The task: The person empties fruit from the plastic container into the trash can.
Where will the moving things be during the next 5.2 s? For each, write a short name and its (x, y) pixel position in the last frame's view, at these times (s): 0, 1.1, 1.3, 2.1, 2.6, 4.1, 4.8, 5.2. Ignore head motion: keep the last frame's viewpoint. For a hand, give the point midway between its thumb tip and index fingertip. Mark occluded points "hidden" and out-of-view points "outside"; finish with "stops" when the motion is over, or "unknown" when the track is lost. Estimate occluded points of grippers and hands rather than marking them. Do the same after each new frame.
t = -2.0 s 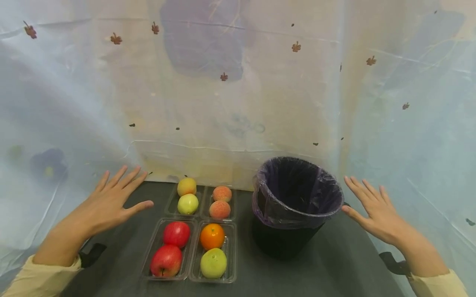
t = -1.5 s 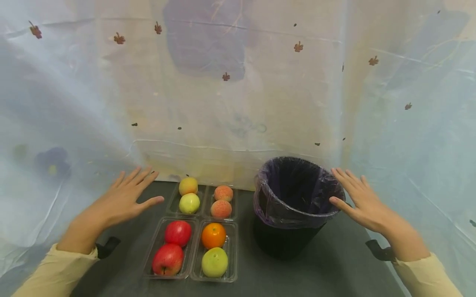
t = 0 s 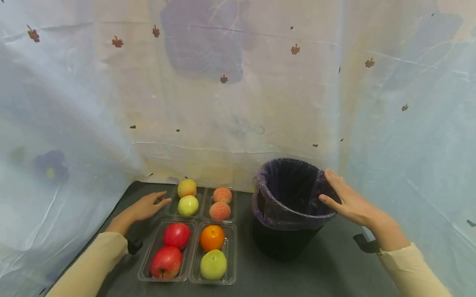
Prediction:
clear plastic container: (186, 202) (186, 202) (187, 202) (184, 201) (178, 198) (199, 181) (214, 169) (224, 164)
yellow peach: (187, 188) (187, 188) (187, 188) (182, 188) (177, 182) (202, 163) (216, 151) (224, 145)
pale green pear: (188, 205) (188, 205) (188, 206) (185, 205) (180, 200) (205, 186) (220, 175) (229, 169)
left hand: (164, 197) (170, 201) (170, 202) (165, 199) (159, 192) (181, 174) (196, 161) (205, 154)

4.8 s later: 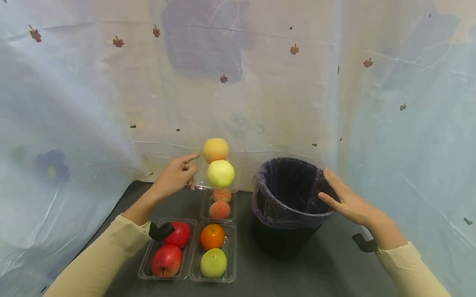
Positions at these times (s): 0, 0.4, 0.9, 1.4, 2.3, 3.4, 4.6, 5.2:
clear plastic container: (214, 167) (224, 162) (234, 156) (241, 151) (249, 147) (252, 145) (259, 147) (264, 149)
yellow peach: (216, 150) (224, 144) (234, 139) (242, 133) (250, 130) (256, 128) (268, 132) (276, 135)
pale green pear: (220, 174) (229, 167) (240, 162) (247, 156) (253, 156) (257, 155) (263, 158) (267, 160)
left hand: (196, 160) (205, 153) (216, 146) (224, 139) (234, 135) (240, 136) (250, 138) (255, 142)

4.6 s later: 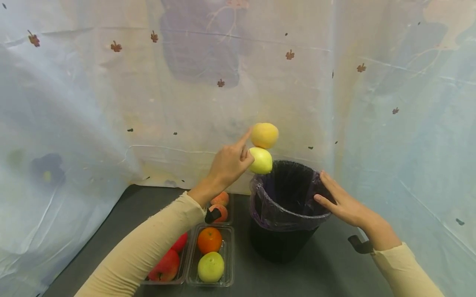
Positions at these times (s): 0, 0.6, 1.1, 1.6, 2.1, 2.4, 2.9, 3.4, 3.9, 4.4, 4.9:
clear plastic container: (256, 150) (261, 151) (264, 153) (264, 153) (246, 150) (233, 153) (217, 162) (203, 170) (187, 178) (177, 185) (170, 193)
yellow peach: (265, 135) (272, 137) (277, 140) (301, 180) hidden hidden hidden hidden hidden hidden hidden
pale green pear: (260, 161) (264, 162) (266, 164) (277, 183) hidden hidden hidden hidden hidden hidden hidden
left hand: (247, 141) (252, 145) (254, 147) (255, 147) (233, 143) (217, 145) (200, 152) (184, 163) (167, 173) (158, 180) (151, 185)

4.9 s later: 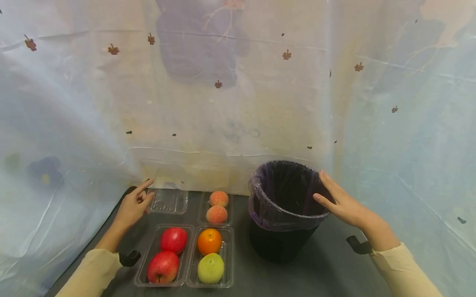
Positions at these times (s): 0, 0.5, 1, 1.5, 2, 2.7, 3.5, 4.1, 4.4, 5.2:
clear plastic container: (170, 195) (165, 201) (164, 204) (164, 205) (164, 206) (162, 205) (157, 204) stops
left hand: (150, 187) (145, 192) (145, 195) (147, 199) (146, 200) (153, 195) (187, 196) (196, 201) (197, 203) (198, 207)

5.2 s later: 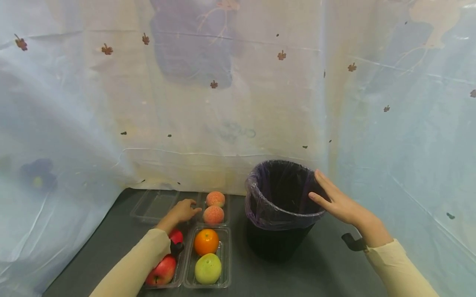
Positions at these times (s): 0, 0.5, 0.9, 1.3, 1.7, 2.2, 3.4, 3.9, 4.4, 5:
clear plastic container: (213, 210) (213, 210) (213, 209) (213, 210) (213, 209) (209, 207) (205, 195) (208, 189) (212, 177) (215, 165)
pink peach: (216, 199) (216, 199) (215, 199) (216, 199) (216, 198) (212, 197) (209, 181) (212, 174) (215, 164) (219, 151)
pink and cream peach: (213, 214) (213, 215) (213, 214) (213, 215) (215, 215) (210, 213) (208, 200) (211, 194) (214, 184) (219, 172)
left hand: (195, 208) (195, 209) (195, 209) (196, 208) (197, 204) (194, 197) (189, 182) (191, 175) (192, 165) (196, 152)

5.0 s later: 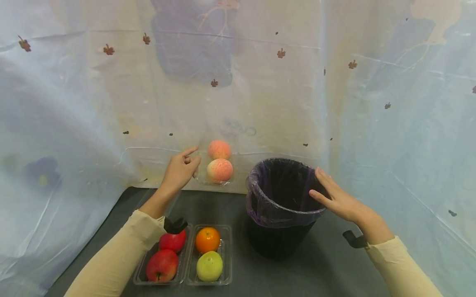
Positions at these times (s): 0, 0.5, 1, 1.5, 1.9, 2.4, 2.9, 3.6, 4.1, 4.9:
clear plastic container: (216, 163) (220, 158) (225, 154) (229, 153) (232, 152) (239, 152) (241, 151) (244, 150) (246, 149) (251, 148)
pink peach: (219, 149) (224, 144) (228, 141) (231, 141) (234, 140) (239, 139) (243, 137) (247, 134) (250, 133) (257, 133)
pink and cream peach: (219, 170) (225, 164) (230, 161) (234, 161) (237, 160) (242, 161) (245, 160) (249, 160) (251, 159) (255, 160)
left hand: (196, 151) (201, 145) (205, 141) (210, 141) (215, 140) (220, 138) (225, 138) (231, 137) (235, 138) (243, 139)

